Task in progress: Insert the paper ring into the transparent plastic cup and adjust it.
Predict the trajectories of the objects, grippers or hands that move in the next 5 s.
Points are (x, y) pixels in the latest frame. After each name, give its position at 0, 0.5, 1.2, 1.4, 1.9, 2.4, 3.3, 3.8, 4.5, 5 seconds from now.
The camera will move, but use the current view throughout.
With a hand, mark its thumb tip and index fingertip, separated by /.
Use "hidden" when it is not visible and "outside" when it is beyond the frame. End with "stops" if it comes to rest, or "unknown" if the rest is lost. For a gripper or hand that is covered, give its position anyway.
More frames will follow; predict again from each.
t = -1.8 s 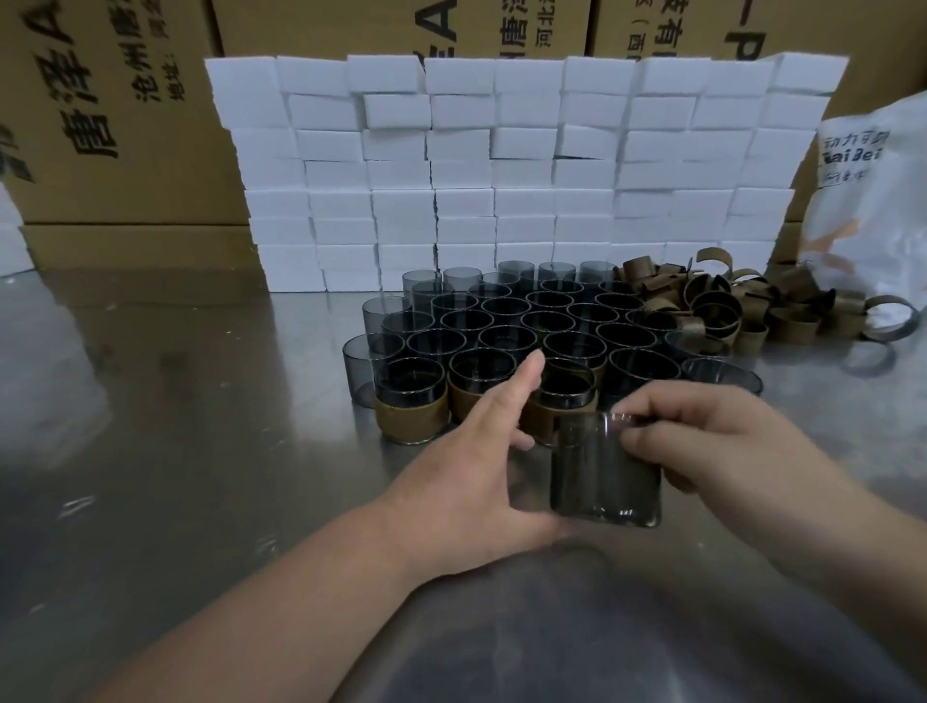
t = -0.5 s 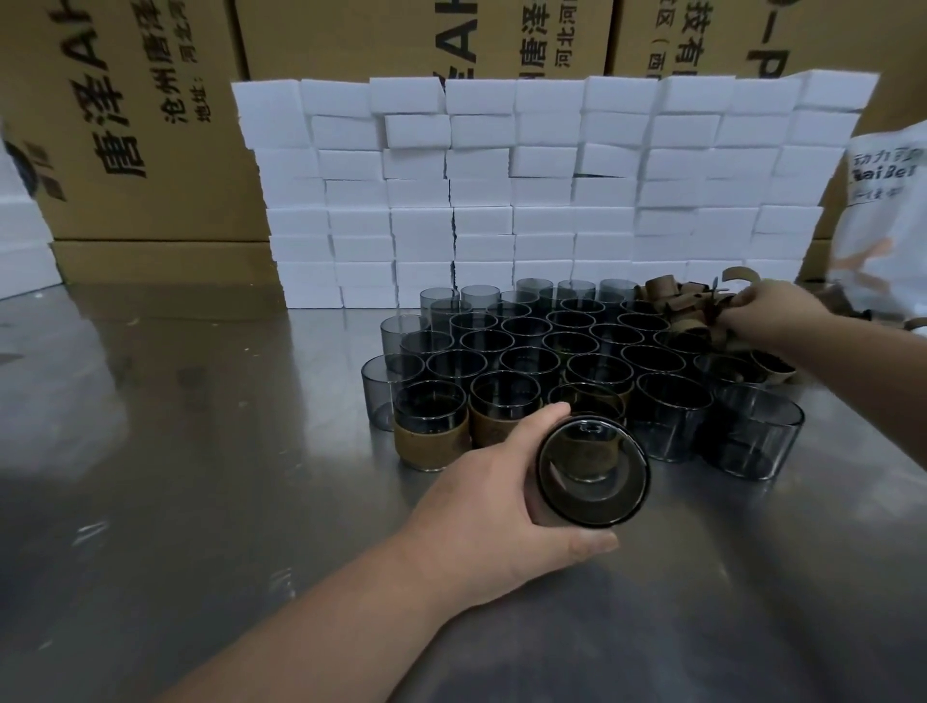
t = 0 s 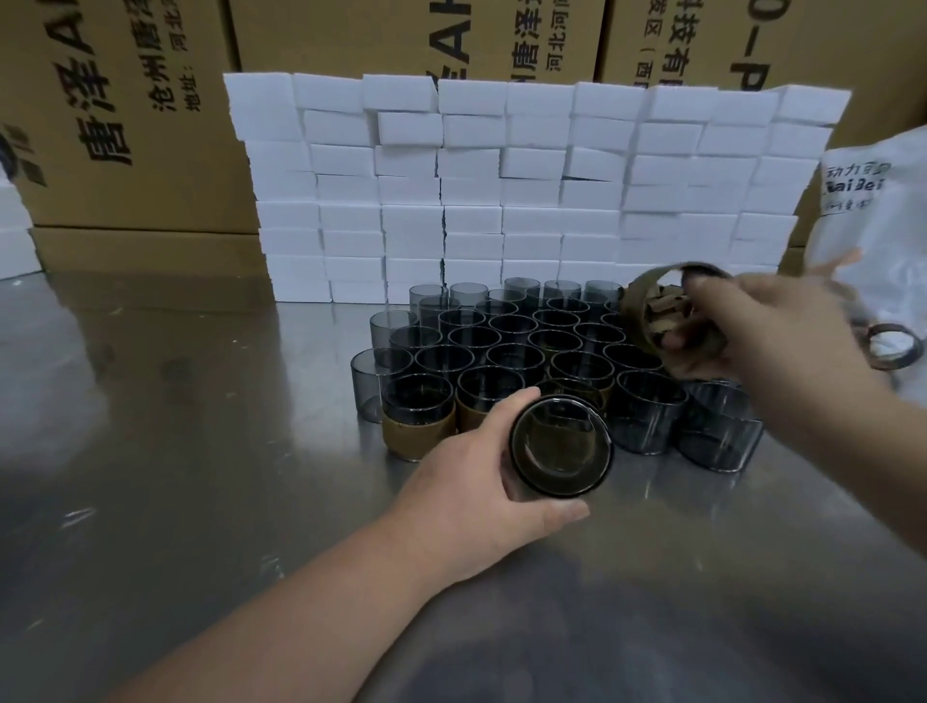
smoky transparent cup: (558, 445) (527, 415) (528, 401) (529, 398) (544, 403) (569, 405) (563, 401) (562, 405) (560, 414) (545, 424)
brown paper ring: (675, 312) (609, 424) (595, 450) (620, 477) (600, 440) (608, 439) (575, 414) (570, 411) (567, 409) (548, 416)
left hand: (595, 517)/(552, 379) (584, 476)/(506, 348) (571, 468)/(495, 331) (561, 457)/(481, 331) (568, 473)/(513, 333) (595, 490)/(534, 336) (538, 414)/(525, 340) (527, 407)/(520, 352) (531, 395)/(518, 350) (517, 424)/(539, 399)
right hand: (679, 268)/(671, 315) (624, 388)/(591, 370) (623, 412)/(574, 435) (562, 457)/(577, 439) (615, 426)/(592, 387) (634, 431)/(592, 366) (579, 448)/(560, 394) (577, 447)/(580, 401) (572, 447)/(580, 405) (583, 423)/(564, 383)

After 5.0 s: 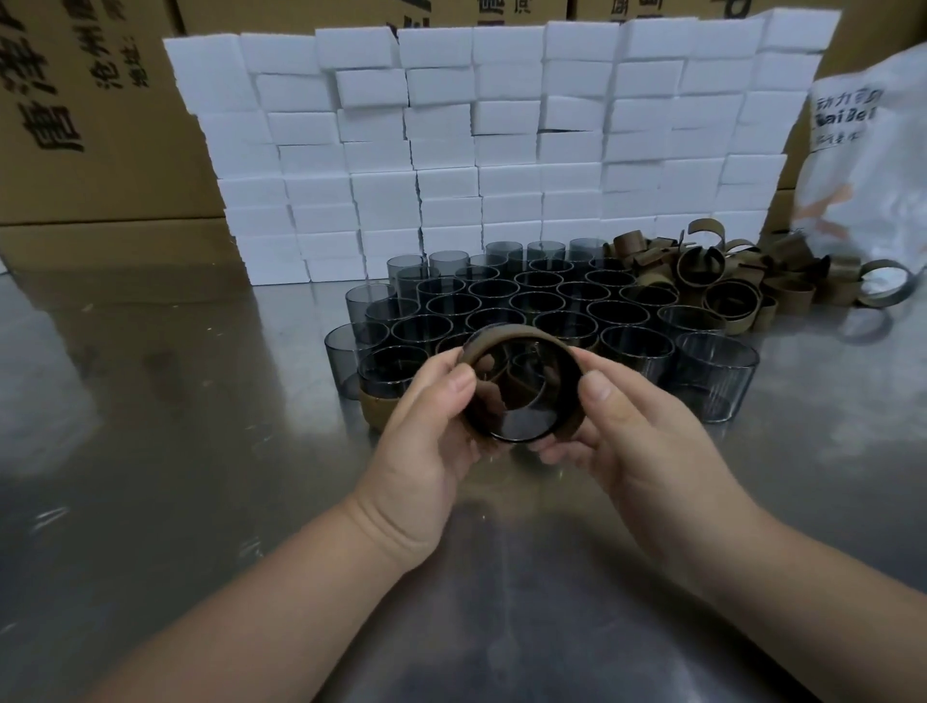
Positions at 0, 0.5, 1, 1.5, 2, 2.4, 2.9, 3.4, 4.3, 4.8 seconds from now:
smoky transparent cup: (520, 386) (531, 389) (531, 397) (530, 418) (522, 422) (525, 421) (539, 413) (539, 414) (535, 446) (539, 466)
brown paper ring: (523, 377) (532, 380) (533, 385) (530, 387) (523, 421) (533, 419) (540, 392) (540, 397) (537, 452) (540, 469)
left hand: (487, 387)/(514, 361) (481, 367)/(524, 383) (495, 378)/(560, 379) (502, 376)/(565, 375) (517, 422)/(516, 373) (537, 392)/(527, 370) (534, 383)/(547, 323) (509, 375)/(538, 326) (527, 404)/(515, 426) (531, 413)/(515, 448)
right hand: (555, 381)/(541, 342) (599, 364)/(512, 384) (591, 367)/(505, 379) (567, 403)/(518, 375) (524, 445)/(528, 320) (499, 476)/(552, 319) (531, 456)/(507, 333) (524, 450)/(514, 337) (523, 455)/(519, 428) (528, 461)/(520, 427)

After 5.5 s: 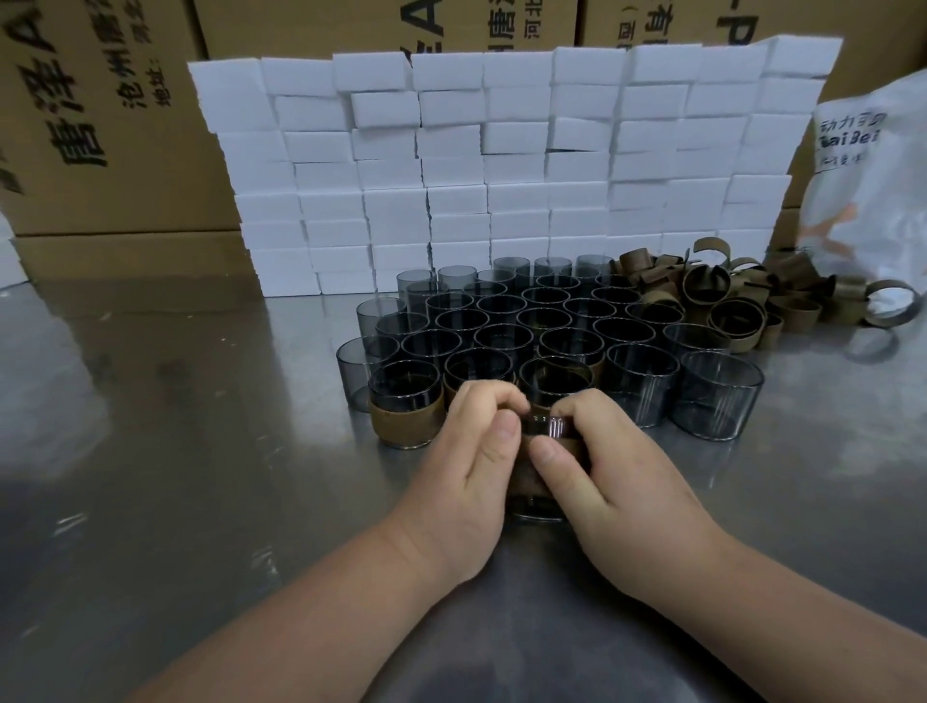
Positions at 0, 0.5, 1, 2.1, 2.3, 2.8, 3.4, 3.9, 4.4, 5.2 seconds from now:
smoky transparent cup: (545, 461) (560, 450) (597, 441) (635, 408) stops
brown paper ring: (540, 468) (560, 468) (587, 461) (633, 429) stops
smoky transparent cup: (716, 394) (716, 394) (716, 394) (723, 382) (725, 368) (564, 395) (531, 408) (522, 411) stops
brown paper ring: (736, 323) (736, 323) (736, 323) (736, 323) (736, 323) hidden hidden (730, 315) (726, 307) (616, 249)
left hand: (516, 413)/(541, 417) (537, 434)/(543, 378) (533, 435)/(542, 410) (531, 439)/(547, 435) (532, 439)/(549, 437) (600, 487)/(517, 325) (581, 483)/(528, 371) (581, 485)/(532, 374) (580, 482)/(527, 377) (576, 472)/(525, 378)
right hand: (536, 458)/(545, 455) (542, 453)/(566, 456) (584, 441)/(604, 421) (648, 381)/(693, 349) (655, 379)/(719, 332) (591, 426)/(607, 343) (732, 291)/(730, 267) (734, 357)/(711, 340) (718, 312)/(720, 299) (625, 265)/(627, 192)

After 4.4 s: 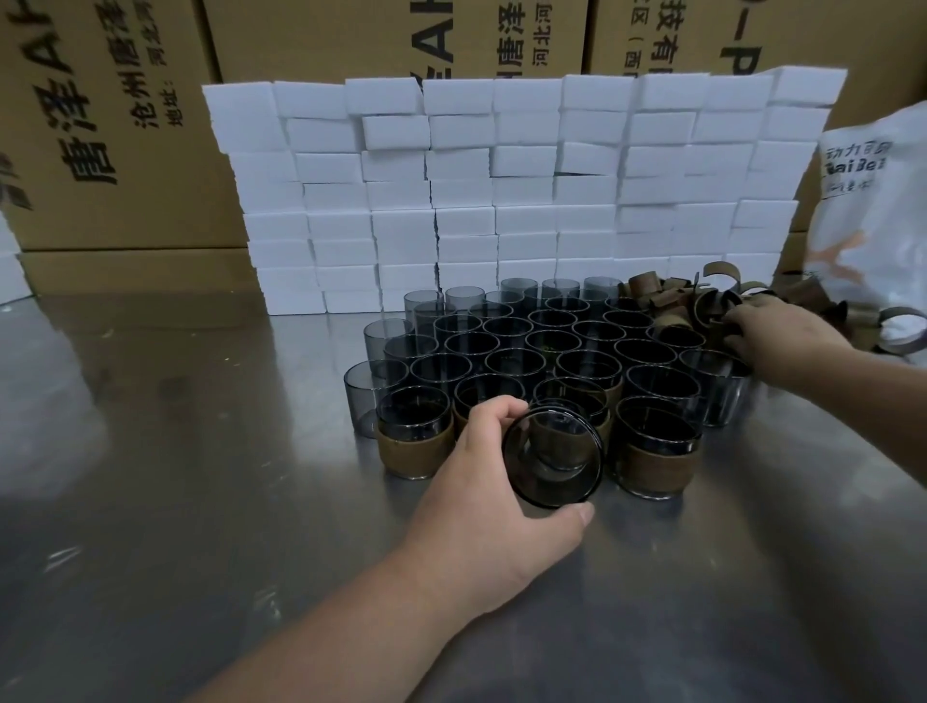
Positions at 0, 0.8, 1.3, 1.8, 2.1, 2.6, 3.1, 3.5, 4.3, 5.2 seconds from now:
smoky transparent cup: (552, 454) (548, 452) (528, 432) (535, 427) (547, 416) (564, 430) (550, 410) (561, 399) (570, 399) (542, 436)
brown paper ring: (740, 332) (636, 277) (582, 468) (614, 483) (598, 468) (573, 462) (536, 430) (542, 432) (562, 406) (534, 419)
left hand: (604, 522)/(546, 408) (599, 511)/(544, 409) (591, 494)/(541, 379) (592, 485)/(543, 374) (579, 488)/(532, 360) (547, 463)/(533, 370) (493, 434)/(505, 360) (505, 425)/(508, 362) (519, 415)/(523, 367) (444, 402)/(530, 397)
right hand: (732, 337)/(733, 324) (644, 293)/(646, 219) (601, 434)/(529, 362) (622, 461)/(575, 435) (588, 449)/(564, 391) (567, 444)/(576, 367) (511, 501)/(564, 353) (530, 491)/(579, 381) (577, 459)/(597, 361) (552, 524)/(575, 351)

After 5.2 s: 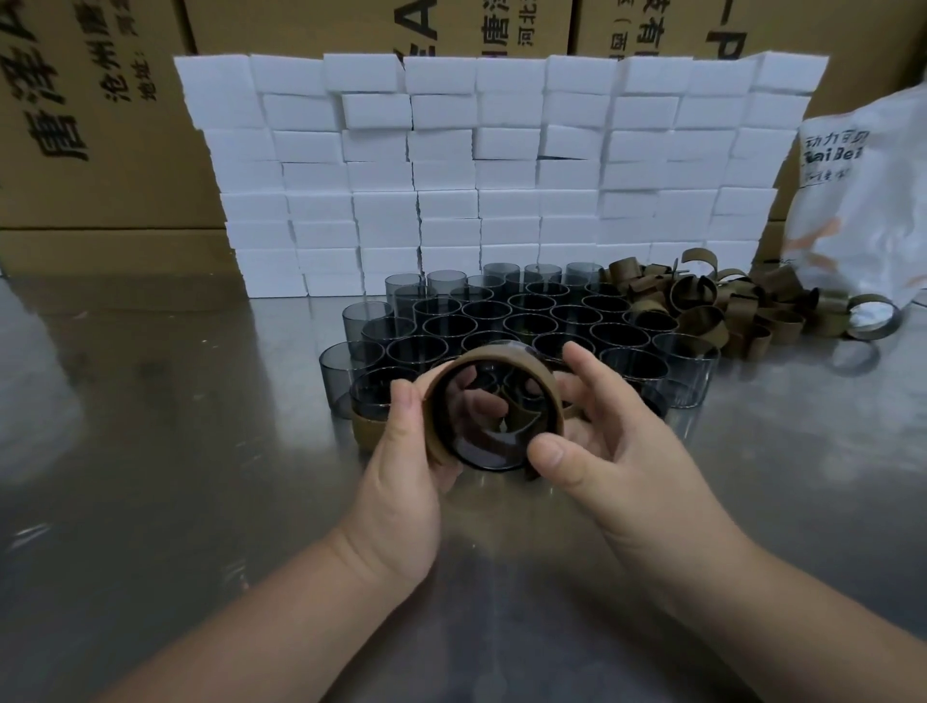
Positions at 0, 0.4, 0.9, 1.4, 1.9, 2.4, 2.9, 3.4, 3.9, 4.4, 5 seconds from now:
smoky transparent cup: (495, 409) (511, 410) (514, 407) (514, 410) (504, 445) (499, 445) (497, 457) (495, 459) stops
brown paper ring: (494, 394) (512, 400) (514, 398) (514, 401) (506, 423) (501, 455) (500, 467) (498, 462) (497, 460) stops
left hand: (408, 379)/(498, 376) (454, 387)/(542, 443) (458, 372)/(549, 440) (454, 378)/(517, 429) (465, 433)/(501, 393) (493, 435)/(507, 398) (485, 444)/(472, 440) (485, 436)/(465, 442) (487, 434)/(460, 443) (488, 430)/(457, 447) (487, 432)/(452, 450)
right hand: (503, 493)/(542, 331) (591, 432)/(497, 435) (581, 385)/(493, 446) (577, 384)/(506, 454) (519, 446)/(514, 360) (492, 479)/(490, 374) (492, 493)/(481, 386) (486, 482)/(473, 392) (487, 477)/(467, 397) stops

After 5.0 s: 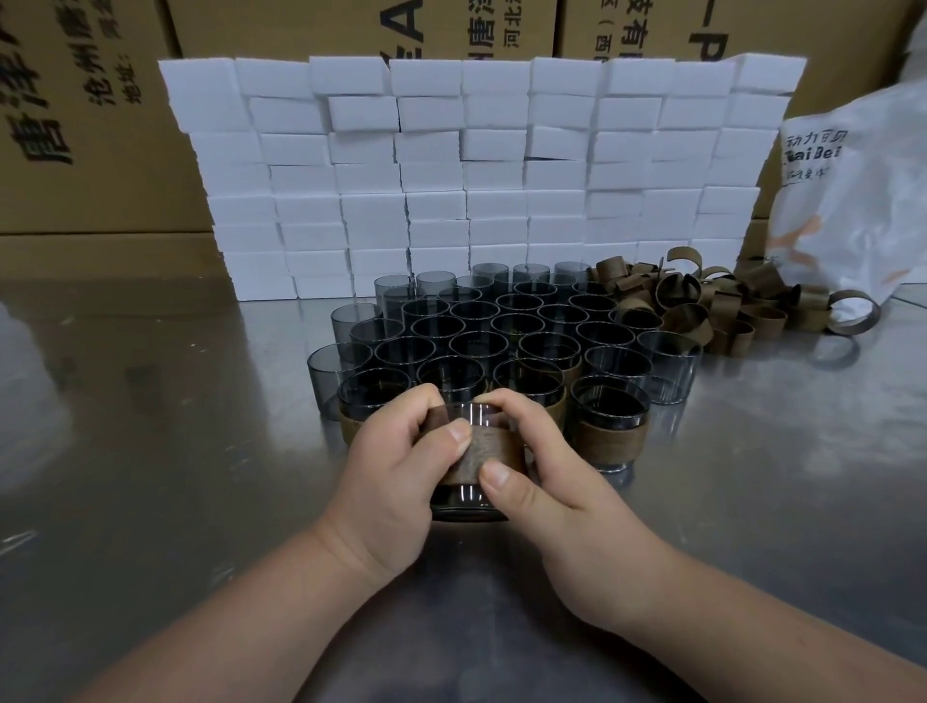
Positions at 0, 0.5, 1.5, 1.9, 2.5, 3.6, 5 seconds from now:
smoky transparent cup: (474, 459) (474, 460) (500, 488) (498, 488) (498, 455) (497, 437) (498, 437)
brown paper ring: (478, 454) (478, 452) (501, 474) (499, 480) (501, 455) stops
left hand: (469, 431)/(437, 449) (468, 430)/(439, 449) (499, 435)/(485, 477) (499, 439)/(478, 481) (473, 453)/(472, 433) (502, 450)/(452, 482) (495, 438)/(461, 464)
right hand: (468, 471)/(449, 401) (470, 470)/(451, 411) (508, 416)/(497, 478) (514, 414)/(514, 478) (550, 393)/(493, 402) (549, 394)/(518, 406) (711, 360)/(696, 344)

